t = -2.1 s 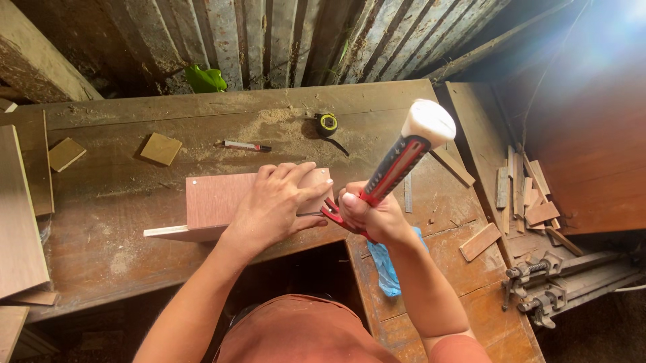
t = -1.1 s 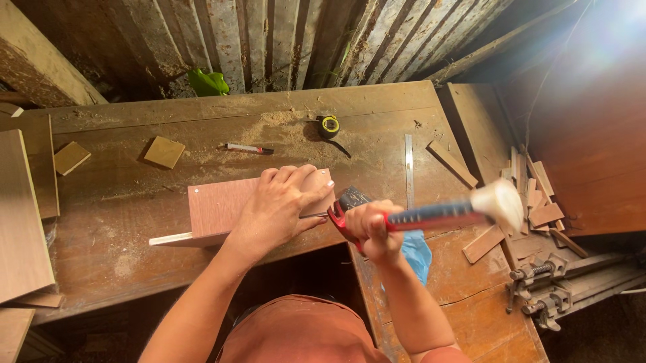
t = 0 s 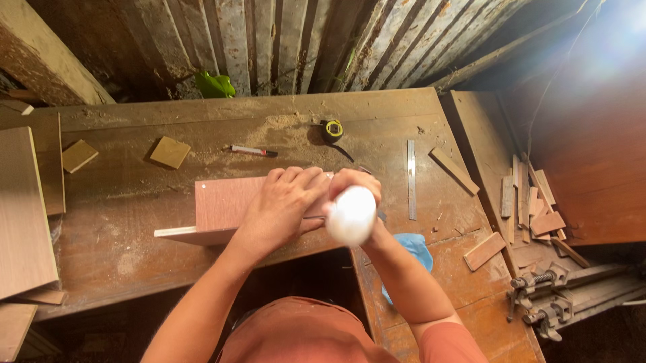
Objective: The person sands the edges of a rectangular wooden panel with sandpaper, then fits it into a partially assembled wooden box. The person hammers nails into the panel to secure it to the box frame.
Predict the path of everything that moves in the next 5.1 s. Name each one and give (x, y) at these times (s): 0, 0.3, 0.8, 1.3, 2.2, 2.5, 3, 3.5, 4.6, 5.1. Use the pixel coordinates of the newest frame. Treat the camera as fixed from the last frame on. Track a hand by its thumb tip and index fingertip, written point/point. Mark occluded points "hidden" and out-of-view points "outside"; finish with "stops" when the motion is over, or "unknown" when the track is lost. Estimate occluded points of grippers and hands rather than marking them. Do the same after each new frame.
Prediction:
red claw hammer with stars-and-stripes handle: (352, 202) (369, 200) (379, 197) (378, 195) (385, 177) (389, 193) (388, 174) (389, 179) (398, 209) (420, 163)
partially assembled plywood box: (259, 214) (260, 213) (261, 209) (260, 211) (261, 209) (260, 216) (261, 214) (262, 216) (263, 221) (268, 227)
left hand: (329, 222)/(328, 176) (327, 224)/(327, 175) (323, 225)/(317, 161) (327, 224)/(319, 173) (323, 219)/(321, 169) (324, 226)/(320, 170) (327, 219)/(320, 173) (323, 219)/(319, 174) (323, 225)/(319, 174) (332, 240)/(321, 178)
right hand: (317, 215)/(334, 196) (350, 207)/(350, 202) (367, 195)/(360, 202) (362, 181)/(356, 200) (375, 156)/(368, 187) (377, 172)/(368, 199) (379, 149)/(369, 182) (377, 157)/(369, 188) (387, 188)/(374, 210) (423, 138)/(399, 171)

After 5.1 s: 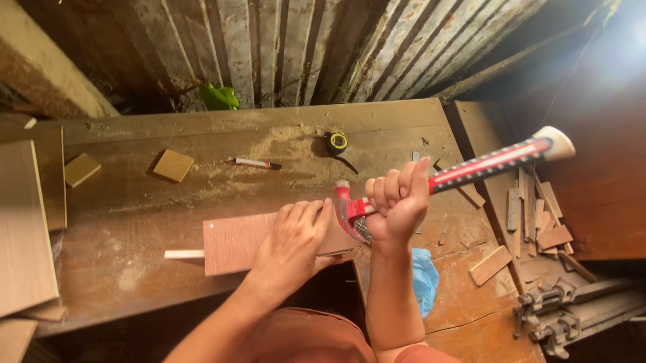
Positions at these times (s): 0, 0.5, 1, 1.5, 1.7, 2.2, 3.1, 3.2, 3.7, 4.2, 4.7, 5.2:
red claw hammer with stars-and-stripes handle: (429, 185) (422, 268) (415, 238) (403, 205) (405, 215) (409, 211) (413, 187) (410, 192) (411, 194) (405, 248) (387, 192) (370, 209)
partially assembled plywood box: (273, 245) (273, 239) (271, 240) (270, 240) (272, 242) (272, 242) (268, 234) (266, 240) (272, 232) (274, 233) (287, 260) (285, 255)
left hand: (337, 260)/(327, 197) (332, 256)/(327, 195) (336, 256)/(329, 195) (334, 248)/(328, 194) (332, 248)/(328, 195) (341, 253)/(329, 197) (330, 244)/(320, 194) (331, 249)/(321, 195) (334, 246)/(321, 194) (331, 240)/(322, 185) (323, 254)/(312, 213) (311, 232)/(294, 201)
right hand: (432, 160)/(407, 192) (420, 256)/(397, 257) (406, 221)/(388, 239) (394, 175)/(383, 210) (397, 189)/(387, 219) (401, 180)/(389, 216) (402, 164)/(388, 200) (401, 161)/(387, 195) (397, 166)/(389, 199) (394, 229)/(385, 241) (383, 167)/(374, 199) (361, 191)/(348, 207)

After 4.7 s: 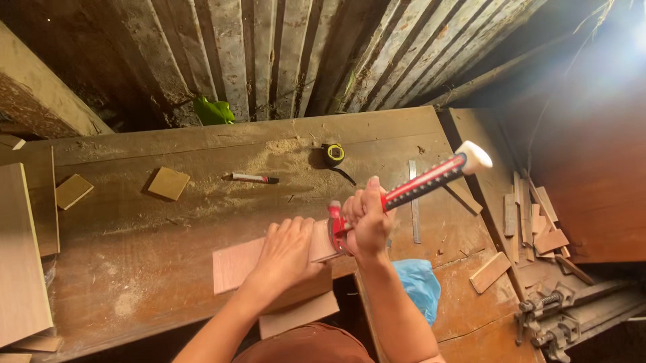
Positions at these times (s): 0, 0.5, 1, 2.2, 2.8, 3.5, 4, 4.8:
red claw hammer with stars-and-stripes handle: (384, 203) (368, 221) (230, 202) (185, 251) (259, 251) (279, 262) (269, 273) (265, 280)
partially assembled plywood box: (286, 274) (284, 269) (266, 276) (288, 266) (287, 266) (284, 270) (294, 265) (286, 267)
left hand: (322, 266)/(310, 225) (309, 244)/(291, 213) (247, 219)/(244, 208) (228, 250)/(221, 242) (213, 249)/(218, 248) (228, 246)/(204, 229) (233, 270)/(221, 239) (227, 271)/(213, 242)
right hand: (378, 178)/(371, 210) (358, 204)/(346, 219) (210, 203)/(220, 208) (185, 260)/(187, 249) (306, 252)/(272, 249) (277, 261)/(271, 259) (264, 269)/(264, 256) (260, 270)/(263, 260)

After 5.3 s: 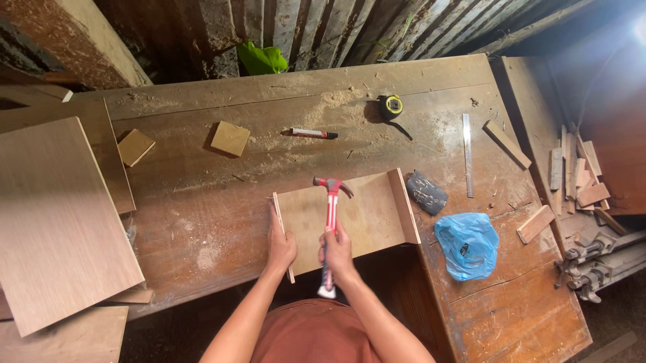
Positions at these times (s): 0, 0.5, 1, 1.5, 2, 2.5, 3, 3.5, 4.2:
red claw hammer with stars-and-stripes handle: (330, 232) (312, 234) (322, 232) (325, 234) (306, 242) (318, 226) (305, 237) (319, 232) (314, 239)
right hand: (322, 229)/(321, 218) (312, 232)/(311, 222) (315, 227)/(313, 221) (315, 233)/(314, 224) (302, 243)/(302, 224) (312, 227)/(313, 209) (298, 239)/(298, 218) (313, 230)/(317, 213) (304, 237)/(303, 225)

